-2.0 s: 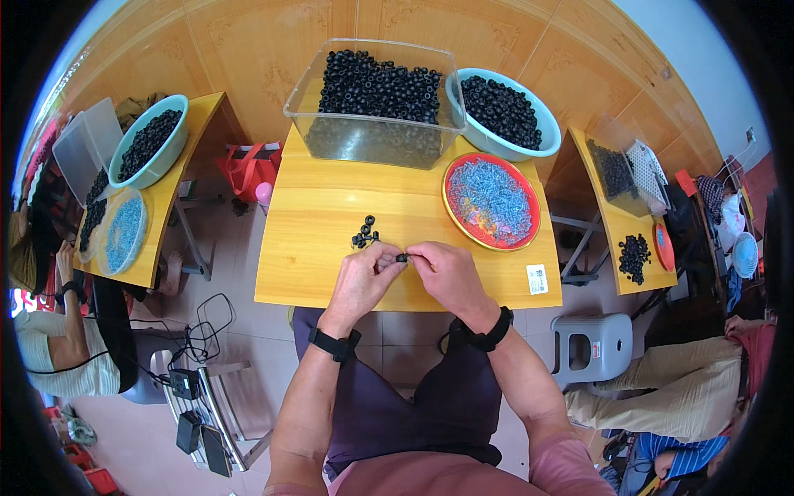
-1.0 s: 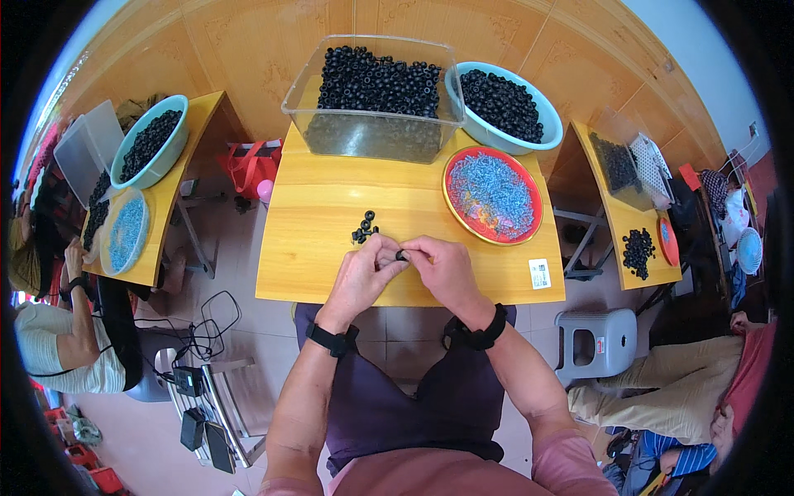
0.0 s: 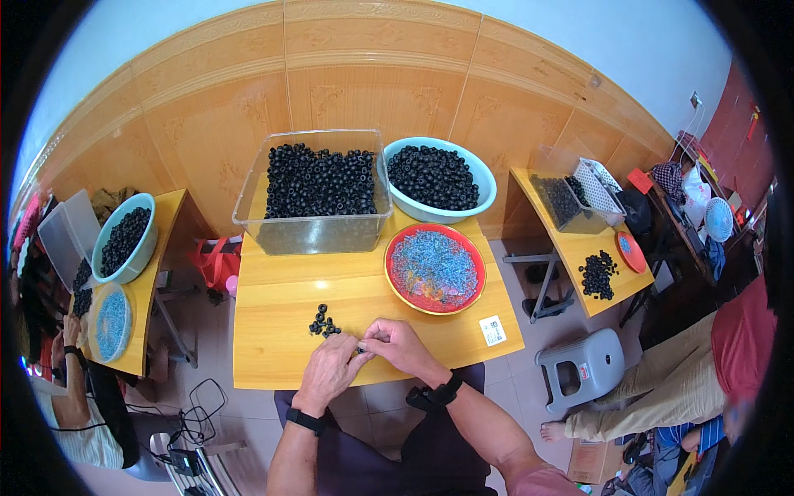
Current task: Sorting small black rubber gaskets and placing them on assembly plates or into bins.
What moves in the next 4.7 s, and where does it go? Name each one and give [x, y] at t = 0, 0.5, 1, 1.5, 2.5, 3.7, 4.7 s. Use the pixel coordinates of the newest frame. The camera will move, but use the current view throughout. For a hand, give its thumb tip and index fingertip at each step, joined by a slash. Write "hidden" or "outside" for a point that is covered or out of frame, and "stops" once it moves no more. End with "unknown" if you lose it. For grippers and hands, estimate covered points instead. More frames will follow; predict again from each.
small black rubber gasket: hidden hidden hidden hidden [331, 334] [343, 330] [346, 330]
left hand: [371, 355]/[354, 350] [371, 351]/[356, 346] [331, 330]/[330, 331] [287, 316]/[301, 327] [345, 334]/[343, 322] [346, 336]/[342, 330] [348, 336]/[344, 329]
right hand: [362, 342]/[365, 342] [363, 340]/[365, 340] [444, 246]/[442, 236] [355, 326]/[353, 319] [343, 325]/[350, 317] [441, 284]/[441, 284] [435, 287]/[432, 281]

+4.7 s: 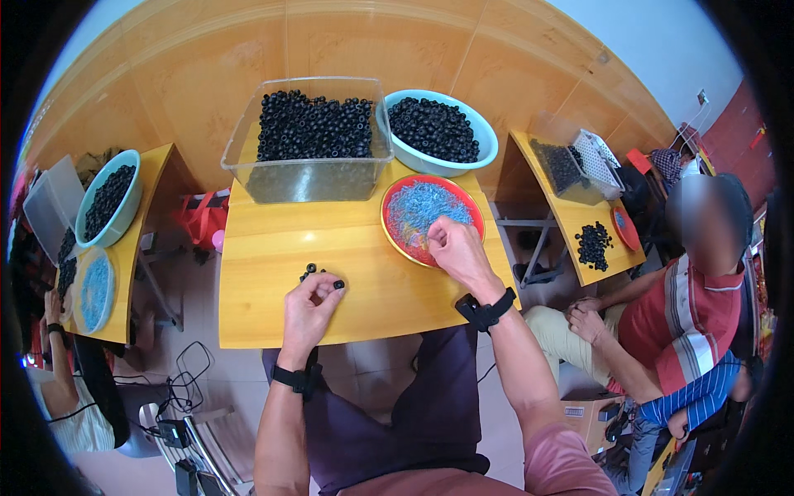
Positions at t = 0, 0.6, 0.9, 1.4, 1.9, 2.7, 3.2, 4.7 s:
small black rubber gasket: [339, 284] [344, 287] [349, 288] [350, 290] [352, 290] [323, 274] [279, 275] [340, 286]
left hand: [340, 290]/[336, 283] [345, 292]/[340, 286] [349, 294]/[343, 287] [350, 296]/[343, 288] [353, 295]/[348, 286] [327, 279]/[318, 270] [294, 274]/[283, 268] [341, 289]/[336, 284]
right hand: [432, 241]/[430, 235] [361, 286]/[361, 278] [362, 284]/[365, 279] [363, 284]/[366, 282] [359, 288]/[359, 286] outside outside [355, 286]/[355, 278]

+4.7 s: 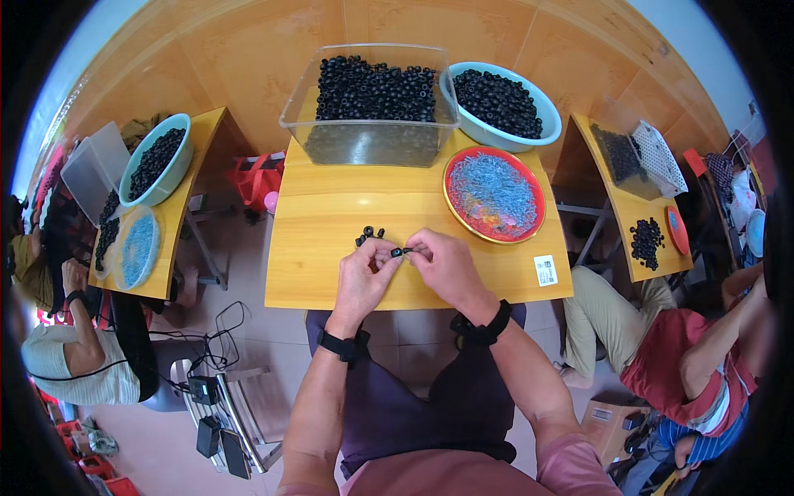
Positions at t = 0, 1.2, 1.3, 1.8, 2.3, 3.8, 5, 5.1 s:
small black rubber gasket: [396, 252] [402, 256] [403, 257] [398, 255] [407, 264] [392, 269] hidden hidden
left hand: [397, 256]/[392, 249] [405, 262]/[396, 257] [405, 263]/[397, 258] [402, 257]/[395, 254] [414, 271]/[402, 255] [408, 275]/[389, 271] [336, 243]/[348, 254] [337, 243]/[348, 253]
right hand: [412, 253]/[413, 245] [413, 252]/[411, 248] [413, 249]/[411, 247] [409, 256]/[405, 247] [412, 258]/[414, 254] [396, 264]/[398, 263] [404, 240]/[407, 231] [396, 244]/[400, 234]

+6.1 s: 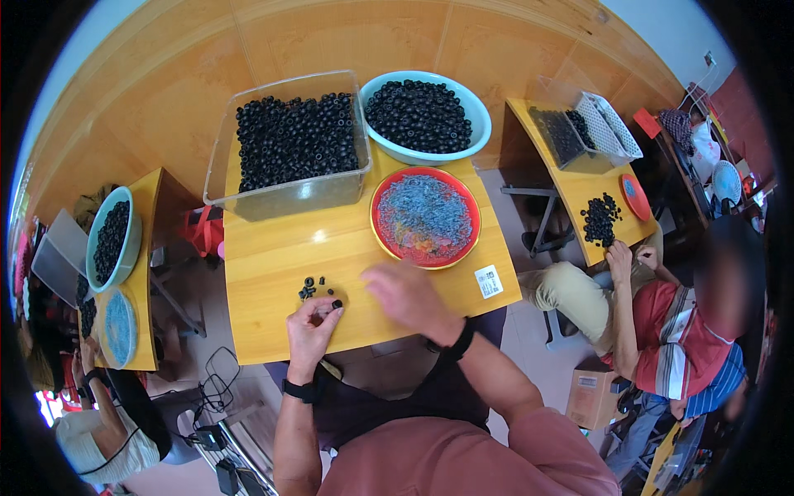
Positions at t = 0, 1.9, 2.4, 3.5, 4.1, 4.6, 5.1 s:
small black rubber gasket: [337, 304] [351, 306] [363, 316] [356, 307] stops
left hand: [339, 308]/[334, 301] [353, 310]/[346, 303] [362, 320]/[358, 311] [358, 312]/[353, 302] stops
right hand: [374, 289]/[371, 278] [366, 308]/[365, 302] [364, 305]/[367, 299] [374, 301]/[371, 294] [365, 310]/[366, 303] stops

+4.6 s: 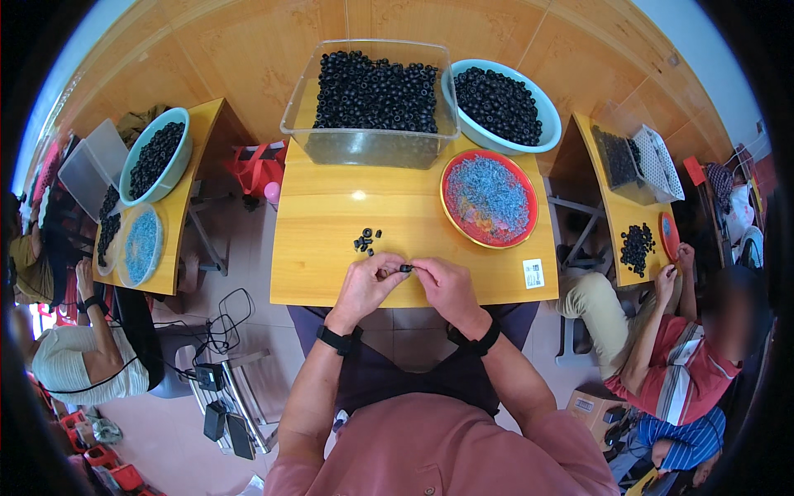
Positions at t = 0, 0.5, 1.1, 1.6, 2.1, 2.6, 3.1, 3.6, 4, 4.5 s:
right hand: [416, 272]/[415, 263] [412, 268]/[412, 263] [409, 264]/[405, 257] [412, 260]/[412, 253] [408, 260]/[409, 256] [406, 262]/[402, 252] [410, 262]/[414, 259] [405, 274]/[410, 272] stops

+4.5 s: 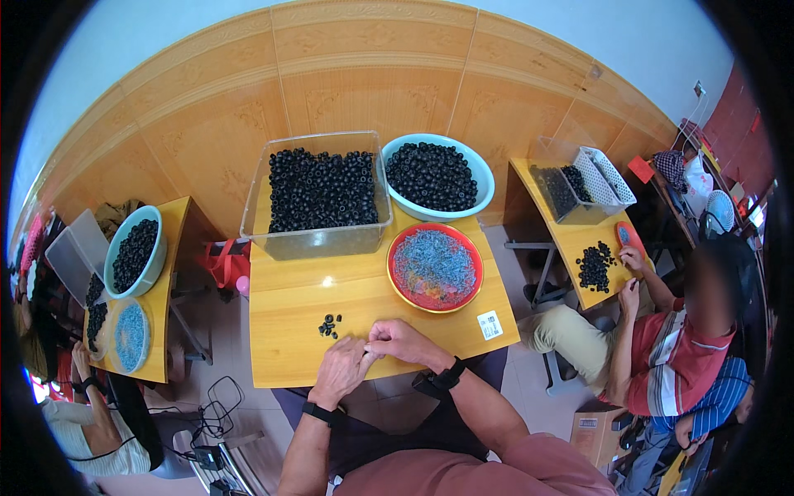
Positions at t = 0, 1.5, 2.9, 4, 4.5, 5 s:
right hand: [368, 349]/[370, 347] [454, 206]/[455, 190] [367, 344]/[371, 343] [423, 289]/[419, 284] [380, 338]/[380, 330] [375, 336]/[378, 329]

